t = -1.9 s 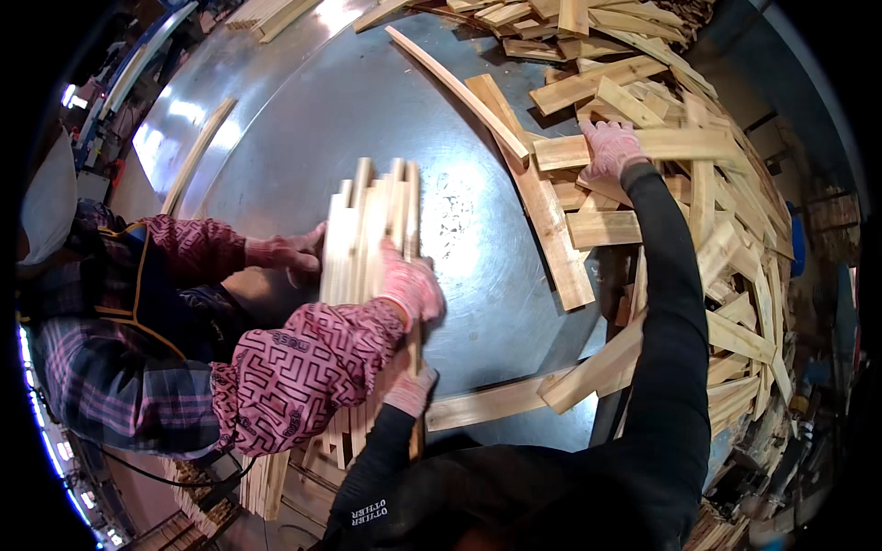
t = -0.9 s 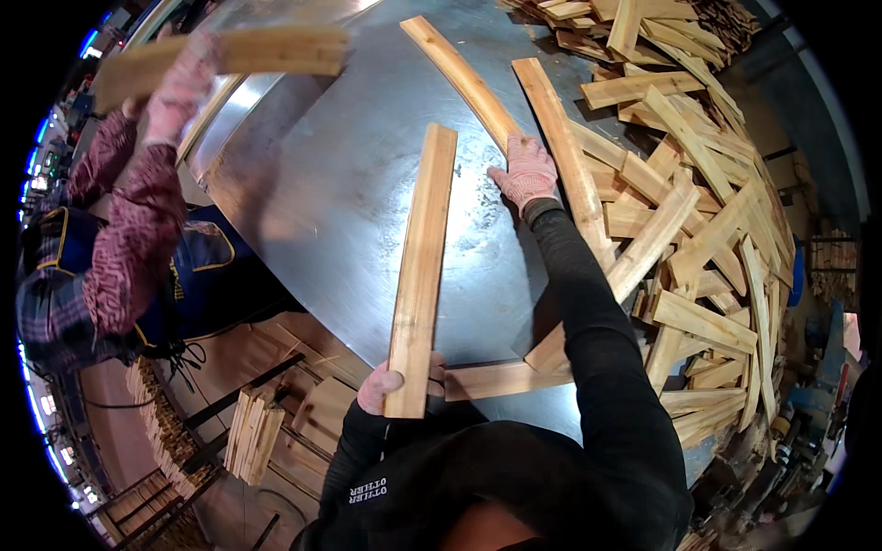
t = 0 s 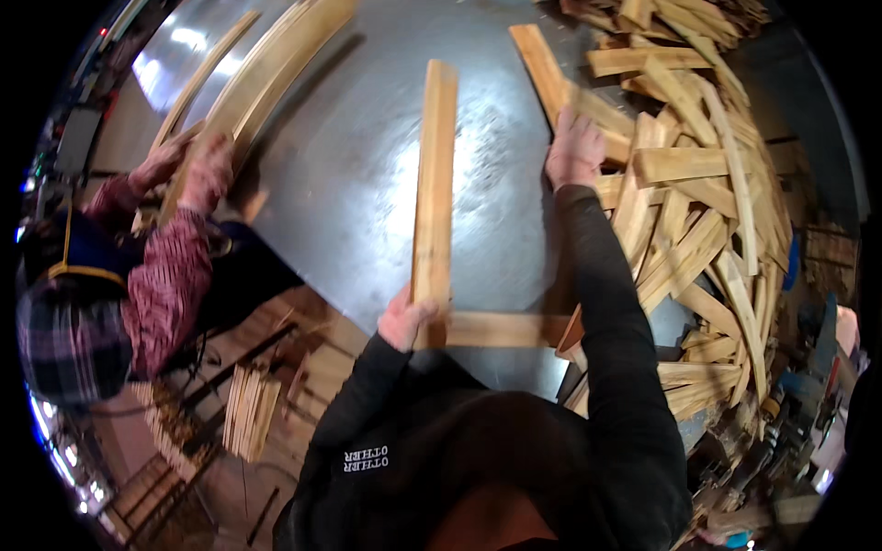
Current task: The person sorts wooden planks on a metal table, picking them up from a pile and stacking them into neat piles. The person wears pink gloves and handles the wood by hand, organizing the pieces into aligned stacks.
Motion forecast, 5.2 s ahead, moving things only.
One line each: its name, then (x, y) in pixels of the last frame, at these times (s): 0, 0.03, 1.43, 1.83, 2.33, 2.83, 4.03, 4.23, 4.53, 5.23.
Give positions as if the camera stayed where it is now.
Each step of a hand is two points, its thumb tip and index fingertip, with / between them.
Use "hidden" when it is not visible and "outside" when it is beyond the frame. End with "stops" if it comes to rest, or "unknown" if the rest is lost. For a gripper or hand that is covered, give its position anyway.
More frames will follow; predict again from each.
light wooden plank: (434, 200) (433, 203) (521, 285) (473, 285) (452, 282) (458, 293) (402, 233) (409, 241) (403, 288) (403, 288)
slim wooden plank: (426, 200) (423, 203) (408, 241) (408, 241) (408, 241) hidden hidden hidden hidden hidden
tan wooden plank: (555, 103) (549, 100) (501, 248) (446, 245) (431, 232) (450, 229) (386, 220) (392, 229) (386, 284) (386, 284)
long pale wooden plank: hidden hidden (653, 326) (637, 335) (634, 322) (543, 220) (511, 216) (544, 274) (523, 387) (304, 215)
golden wooden plank: hidden hidden hidden (632, 313) (632, 313) (632, 313) (632, 313) (632, 313) (632, 313) (488, 352)
left hand: (426, 300)/(438, 285) (427, 294)/(443, 285) (506, 332)/(509, 323) (460, 336)/(456, 315) (440, 338)/(430, 319) (427, 368)/(420, 343) (386, 331)/(343, 288) (408, 345)/(382, 291) (479, 361)/(490, 344) (297, 298)/(280, 289)
right hand: (552, 139)/(566, 109) (554, 139)/(564, 111) (574, 322)/(636, 312) (605, 408)/(640, 379) (601, 356)/(600, 333) (512, 229)/(574, 189) (510, 277)/(527, 256) (569, 367)/(578, 349) (637, 413)/(649, 399) (546, 387)/(551, 350)

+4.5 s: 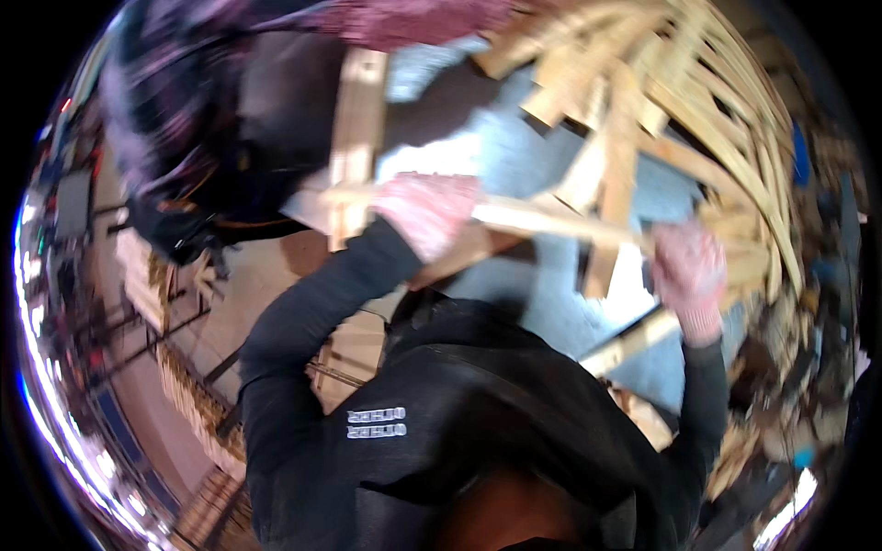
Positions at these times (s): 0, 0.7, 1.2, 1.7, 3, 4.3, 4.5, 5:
light wooden plank: (364, 138) (364, 138) (364, 138) (377, 126) (333, 141) (290, 124) hidden hidden
tan wooden plank: (345, 138) (345, 138) (345, 138) (359, 124) (315, 135) (263, 69) hidden hidden
pinkish wooden plank: (489, 240) (489, 240) (489, 240) (559, 158) (427, 145) (431, 149) (470, 159) (484, 141)
long pale wooden plank: (503, 215) (288, 141) (313, 160) (315, 155) (315, 155) hidden hidden hidden
golden wooden plank: (616, 179) (477, 222) (488, 245) (541, 161) (345, 126) hidden hidden hidden
left hand: (457, 209)/(462, 185) (290, 218)/(276, 217) (350, 207)/(311, 188) (421, 236)/(379, 183) (346, 232)/(303, 198) (294, 205)/(264, 192) (344, 212)/(327, 191) (486, 212)/(481, 194)
right hand: (657, 258)/(661, 225) (555, 265)/(546, 216) (574, 273)/(559, 222) (561, 204)/(558, 185) (423, 192)/(424, 177) (448, 173)/(463, 132) (459, 160)/(474, 135) (661, 284)/(697, 310)

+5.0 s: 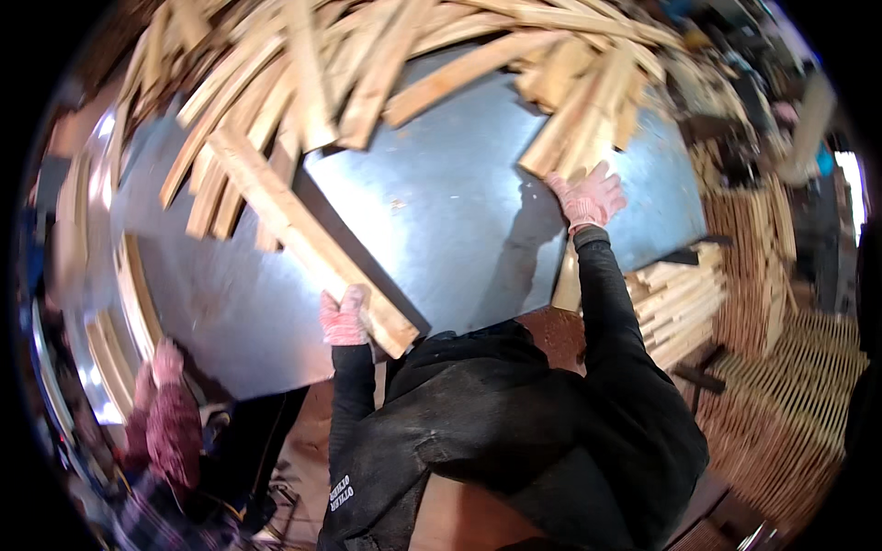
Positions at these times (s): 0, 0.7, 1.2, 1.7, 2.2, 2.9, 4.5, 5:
pinkish wooden plank: (310, 237) (433, 159) (340, 231) (380, 212) (379, 221) (382, 227) (353, 302) (272, 293)
wide grained wooden plank: (590, 145) (593, 115) (435, 162) (376, 226) (364, 237) (363, 238) (361, 293) (282, 288)
light wooden plank: (572, 255) (593, 155) (465, 165) (439, 210) (488, 125) (453, 135) (368, 281) (293, 275)
reddish wooden plank: hidden hidden hidden hidden hidden (492, 95) (345, 262) (389, 186)
left hand: (357, 287)/(345, 276) (470, 206)/(469, 185) (332, 258)/(374, 253) (406, 230)/(406, 225) (420, 252)/(407, 242) (417, 246)/(396, 240) (368, 356)/(349, 339) (332, 372)/(286, 370)
right hand: (558, 178)/(609, 163) (564, 139)/(604, 127) (492, 181)/(441, 196) (443, 242)/(428, 214) (470, 112)/(524, 84) (472, 184)/(490, 131) (362, 295)/(356, 272) (392, 235)/(398, 205)

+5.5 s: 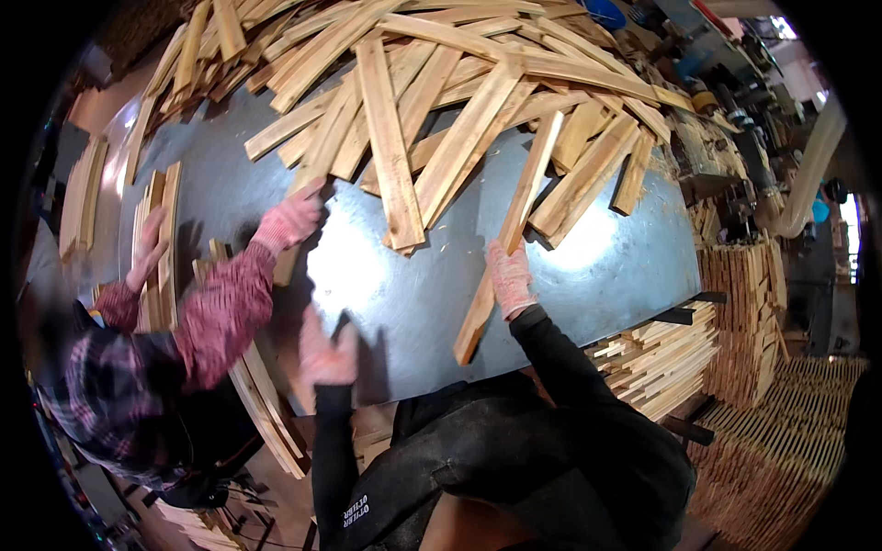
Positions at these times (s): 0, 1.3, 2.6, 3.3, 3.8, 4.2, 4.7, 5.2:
reddish wooden plank: (510, 234) (386, 272) (299, 288) stops
broad wooden plank: hidden (393, 269) (377, 249) (402, 225) (637, 258) (687, 396) (669, 371) hidden
reddish knotted plank: hidden (381, 175) (437, 208) stops
tan wooden plank: hidden hidden (485, 197) (496, 225) (496, 225) (496, 225) (455, 234) (498, 250)
left hand: (347, 327)/(308, 307) (415, 332)/(406, 322) (406, 301)/(387, 292) (354, 196)/(362, 189) (467, 255)/(472, 251) (452, 262)/(451, 265) (434, 226)/(427, 246) (493, 248)/(482, 244)
right hand: (494, 242)/(507, 233) (451, 158)/(435, 116) (489, 239)/(505, 205) (478, 322)/(496, 270) (582, 342)/(612, 332) (654, 396)/(661, 399) (648, 381)/(652, 380) (652, 326)/(669, 308)

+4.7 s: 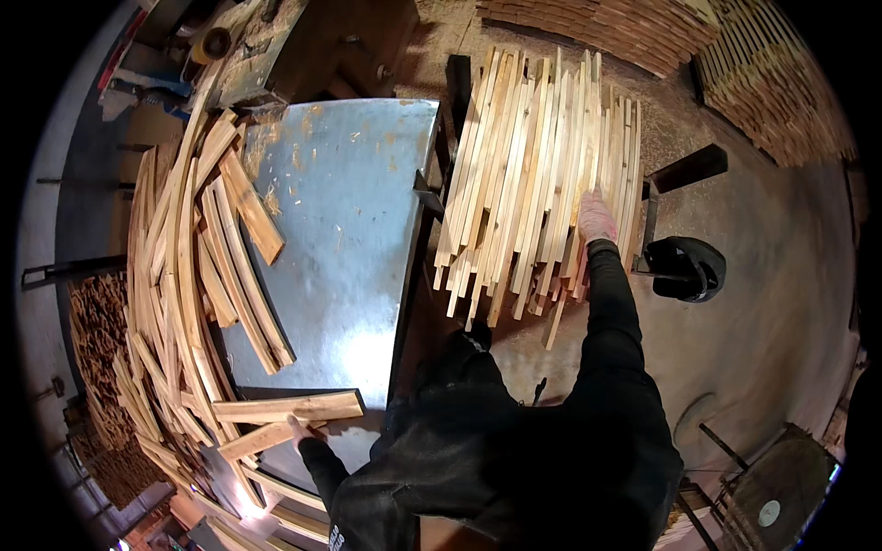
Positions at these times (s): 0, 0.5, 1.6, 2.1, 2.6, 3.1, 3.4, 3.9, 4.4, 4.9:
tan wooden plank: (289, 408) (286, 419) (285, 513) (285, 513) (285, 513) (285, 513) (285, 513) (285, 513) (291, 510) (302, 497)
small bunch of wooden planks: hidden hidden (196, 429) (222, 444) (252, 456) (261, 452) (259, 484) (274, 512) (274, 525) (274, 525)
brown knotted plank: hidden hidden hidden hidden (217, 470) (217, 470) (217, 470) (224, 466) (244, 487) (240, 483)
long pale wooden plank: hidden hidden hidden (180, 441) (180, 441) (180, 441) (180, 441) (203, 451) (231, 468) (232, 458)
left hand: (286, 410)/(306, 411) (293, 406)/(295, 403) (272, 510)/(261, 521) (261, 496)/(254, 499) (249, 452)/(262, 446) (277, 452)/(287, 443) (288, 490)/(287, 495) (293, 512)/(298, 522) (317, 495)/(307, 519) (311, 493)/(320, 501)
right hand: (586, 202)/(592, 190) (410, 293)/(394, 249) (203, 399)/(178, 398) (243, 439)/(219, 409) (293, 476)/(282, 457) (265, 459)/(258, 435) (269, 443)/(258, 429) (290, 446)/(255, 429) (279, 443)/(253, 434) (271, 447)/(244, 424)

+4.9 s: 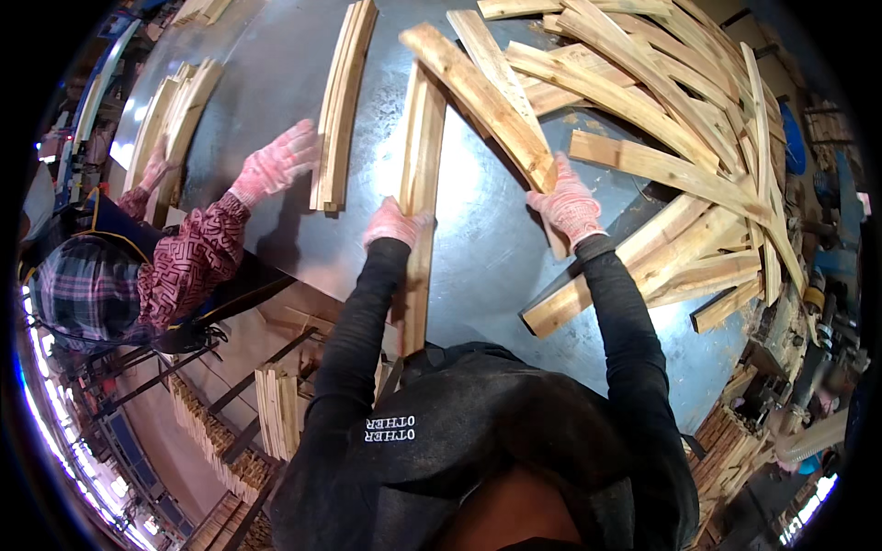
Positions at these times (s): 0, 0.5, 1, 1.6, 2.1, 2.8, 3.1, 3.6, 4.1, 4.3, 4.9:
reddish wooden plank: (413, 193) (426, 176) hidden hidden hidden hidden hidden hidden hidden hidden hidden
brown knotted plank: (482, 107) (464, 164) (323, 195) (337, 193) (312, 203) (316, 185) stops
long pale wooden plank: (503, 90) (501, 136) (497, 142) (493, 150) (493, 150) (481, 211) (447, 221) (449, 217) (408, 233) (423, 238) (430, 209)
pale wooden plank: hidden hidden (394, 215) (394, 215) (383, 246) (427, 201) (431, 203) (428, 182) (383, 213) (395, 205) (408, 178)
light wooden plank: (661, 165) (661, 165) (661, 165) (661, 165) (661, 165) (661, 165) (661, 165) (661, 165) (503, 165) (531, 173) (445, 192)
left hand: (427, 217)/(397, 210) (477, 210)/(461, 173) (329, 215)/(322, 204) (340, 219)/(341, 202) (321, 233)/(306, 214) (437, 266)/(425, 249) (457, 275)/(431, 254) (450, 281)/(404, 249) (416, 271)/(405, 246) (434, 271)/(422, 245) (445, 255)/(406, 231)
right hand: (530, 197)/(561, 156) (463, 200)/(475, 169) (480, 208)/(513, 159) (424, 194)/(436, 189) (389, 197)/(402, 158) (490, 258)/(481, 248) (510, 182)/(553, 177) (473, 270)/(481, 251) (540, 215)/(542, 195) (511, 228)/(544, 196) (442, 281)/(458, 254)

